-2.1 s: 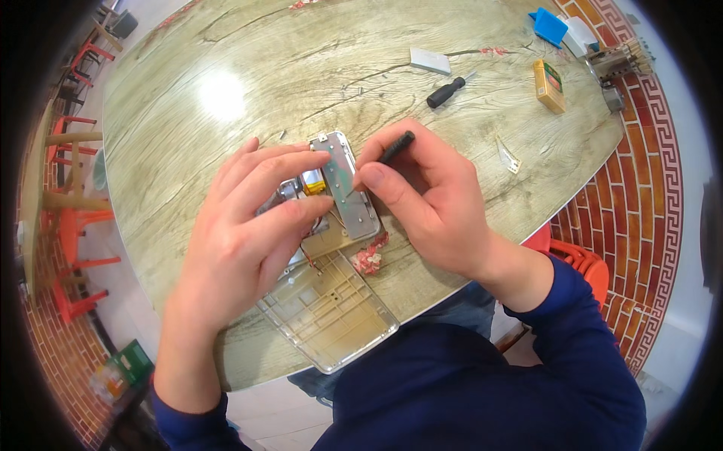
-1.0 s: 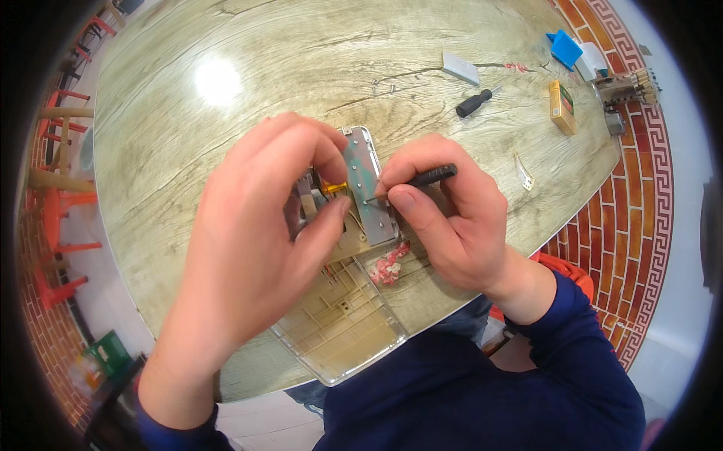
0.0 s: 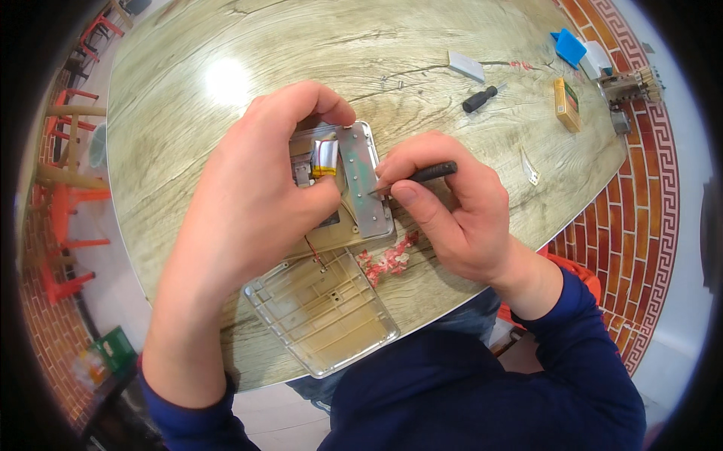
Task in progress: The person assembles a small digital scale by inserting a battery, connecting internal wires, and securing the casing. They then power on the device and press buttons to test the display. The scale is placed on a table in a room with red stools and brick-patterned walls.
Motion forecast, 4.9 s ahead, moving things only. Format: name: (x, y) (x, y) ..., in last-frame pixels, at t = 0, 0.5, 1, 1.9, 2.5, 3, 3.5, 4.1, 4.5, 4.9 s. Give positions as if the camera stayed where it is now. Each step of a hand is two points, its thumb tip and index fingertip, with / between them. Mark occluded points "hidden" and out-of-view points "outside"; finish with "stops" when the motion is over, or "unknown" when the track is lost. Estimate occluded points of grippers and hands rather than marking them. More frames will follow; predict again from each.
small thin black screwdriver: (416, 177) (417, 175) (409, 181) (413, 183) (412, 189) (372, 191) (410, 176) (388, 97) (388, 89) (388, 80)
digital scale body with circuit board: (325, 184) (322, 184) (322, 187) (322, 192) (321, 199) (322, 203) (328, 195) (326, 194) (326, 194) (332, 195)
scale back cover with battery compartment: (321, 311) (321, 311) (321, 311) (321, 311) (321, 311) (321, 311) (321, 311) (321, 311) (321, 311) (334, 300)
left hand: (312, 172)/(330, 121) (324, 174)/(336, 120) (312, 172)/(327, 123) (324, 175)/(326, 132) (339, 168)/(337, 136) (321, 151)/(338, 130) (312, 151)/(336, 124) (301, 143)/(305, 101) (392, 341)/(293, 271) (347, 333)/(282, 256)
right hand: (390, 187)/(386, 169) (390, 188)/(390, 169) (395, 190)/(387, 172) (398, 188)/(389, 176) (391, 188)/(388, 176) (379, 197)/(389, 180) (385, 179)/(423, 187) (396, 102)/(384, 93) (387, 131)/(345, 122) (377, 178)/(345, 169)

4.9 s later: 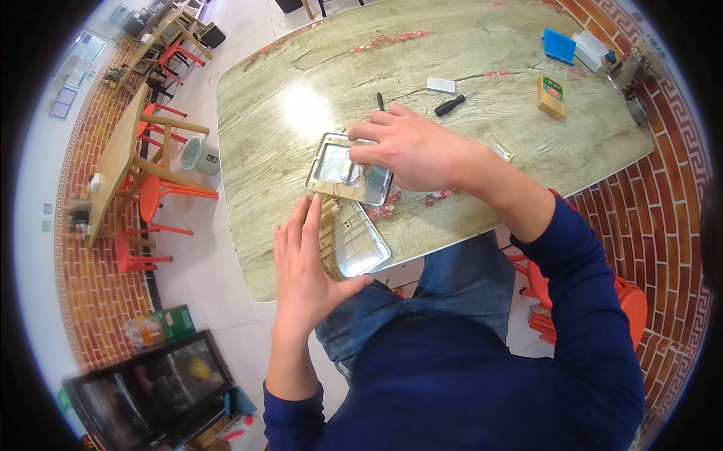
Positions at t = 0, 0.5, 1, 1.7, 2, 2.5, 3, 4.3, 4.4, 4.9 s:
small thin black screwdriver: (381, 103) (381, 103) (380, 96) (366, 170) (361, 178) (358, 180) hidden (369, 180) (351, 143) (355, 97)
digital scale body with circuit board: (349, 169) (360, 178) (365, 176) (362, 171) (362, 171) (361, 171) (361, 170) (357, 169) (357, 170) (364, 167)
scale back cover with battery compartment: (349, 237) (324, 221) (302, 215) (305, 198) stops
left hand: (361, 276)/(317, 198) (333, 265)/(305, 189) (365, 227)/(366, 207) (368, 223)/(355, 209) stops
right hand: (384, 166)/(362, 158) (391, 213)/(376, 192) (378, 99)/(380, 86) (387, 179)/(368, 157) (384, 183)/(365, 163) (376, 188)/(361, 169) (374, 198)/(356, 180) (372, 189)/(381, 186) (371, 195)/(388, 193) (359, 80)/(352, 80)

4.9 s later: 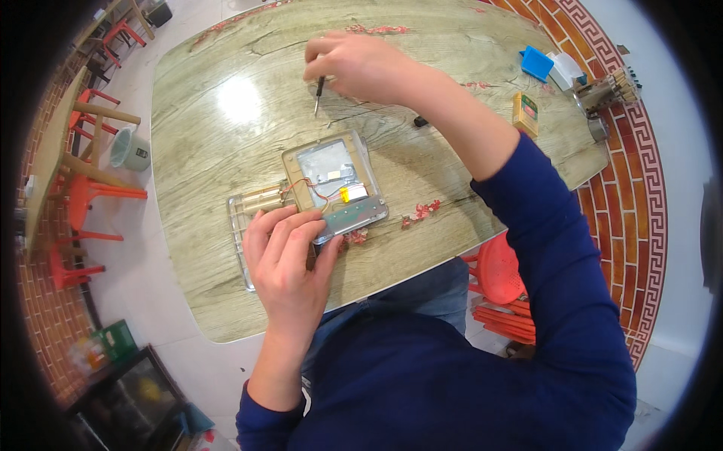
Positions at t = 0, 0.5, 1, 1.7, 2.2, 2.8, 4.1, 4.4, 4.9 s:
small thin black screwdriver: (319, 92) (364, 165) (382, 184) hidden hidden (364, 117) hidden (416, 138) hidden
digital scale body with circuit board: (333, 183) (333, 184) (330, 186) (329, 182) (343, 161) (324, 166) (327, 182) stops
scale back cover with battery compartment: (255, 214) (255, 214) (253, 211) (296, 225) (292, 217) (287, 206) (269, 251) stops
left hand: (332, 239)/(321, 227) (334, 237)/(332, 217) (333, 236)/(309, 200) (305, 267)/(264, 187) (358, 209)/(293, 129) (316, 214)/(274, 154) (205, 236)/(168, 230) (194, 247)/(167, 235) (146, 319)/(145, 293)
right hand: (327, 73)/(318, 73) (373, 170)/(360, 161) (374, 191)/(373, 184) (372, 190)/(364, 182) (369, 157)/(390, 136) (337, 155)/(369, 118) (394, 138)/(407, 141) (396, 140)/(406, 144) (429, 142)/(415, 146)

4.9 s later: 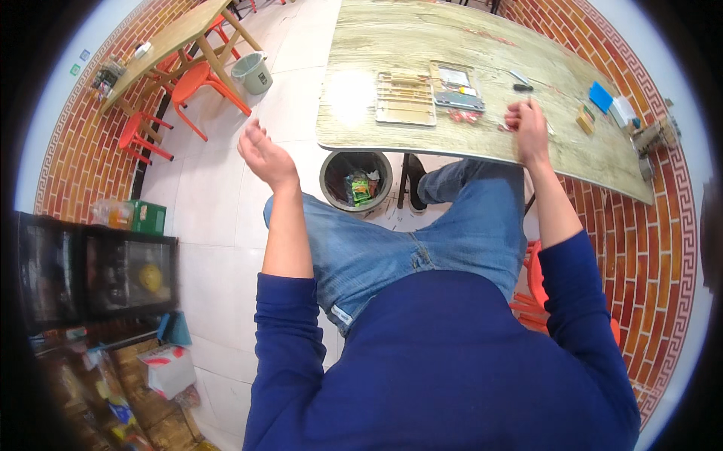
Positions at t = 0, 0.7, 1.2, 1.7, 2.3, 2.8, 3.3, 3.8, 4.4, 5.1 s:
small thin black screwdriver: hidden hidden hidden hidden (530, 122) (483, 81) (483, 87) (481, 87) (478, 91) hidden
left hand: (250, 127)/(256, 119) (326, 190)/(326, 189) (312, 191)/(315, 190) (322, 185)/(326, 184) (273, 155)/(274, 155) (438, 86)/(448, 49) (447, 97)/(450, 62) unknown
right hand: (520, 102)/(509, 107) (560, 133)/(550, 138) (566, 143)/(565, 152) (563, 138)/(555, 145) (519, 114)/(517, 106) (476, 81)/(472, 81) (474, 87)/(474, 87) (473, 88)/(473, 88) (474, 95)/(479, 92) (493, 106)/(492, 104)

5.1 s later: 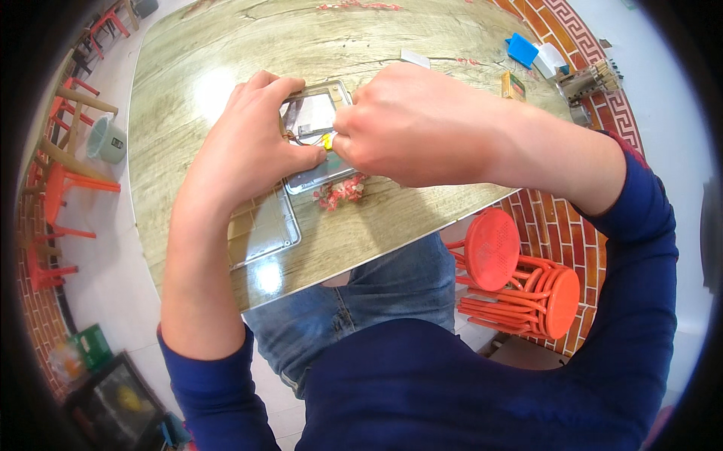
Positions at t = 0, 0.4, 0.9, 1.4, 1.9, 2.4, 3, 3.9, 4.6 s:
right hand: (389, 147)/(387, 143) (386, 147)/(381, 145) (367, 153)/(360, 149) (344, 144)/(346, 142) (348, 140)/(353, 140) (349, 146)/(358, 142) (361, 159)/(348, 153) (381, 150)/(375, 147) (396, 158)/(385, 147)

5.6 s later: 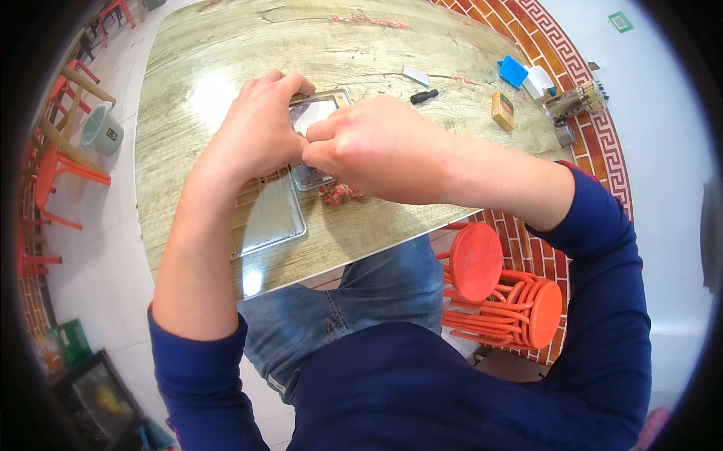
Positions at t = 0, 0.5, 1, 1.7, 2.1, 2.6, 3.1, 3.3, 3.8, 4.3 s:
small thin black screwdriver: hidden hidden hidden hidden hidden hidden hidden hidden (426, 136) (449, 141)
digital scale body with circuit board: (312, 122) (311, 119) (309, 119) (308, 119) (305, 120) (301, 115) (310, 119) (318, 128) (326, 139) (327, 138)
scale back cover with battery compartment: (268, 210) (268, 210) (268, 210) (268, 210) (268, 210) (268, 210) (268, 210) (268, 210) (268, 210) (253, 174)
left hand: (310, 139)/(305, 92) (309, 134)/(305, 91) (311, 128)/(305, 91) (312, 129)/(305, 92) (306, 130)/(305, 93) (305, 124)/(305, 92) (310, 131)/(304, 88) (321, 141)/(300, 89) (285, 191)/(256, 141) (303, 209)/(284, 169)
right hand: (339, 178)/(334, 166) (342, 174)/(339, 165) (335, 181)/(330, 172) (342, 175)/(337, 165) (336, 180)/(335, 170) (333, 180)/(330, 170) (331, 177)/(333, 173) (359, 158)/(357, 150) (424, 140)/(422, 128) (358, 174)/(369, 130)

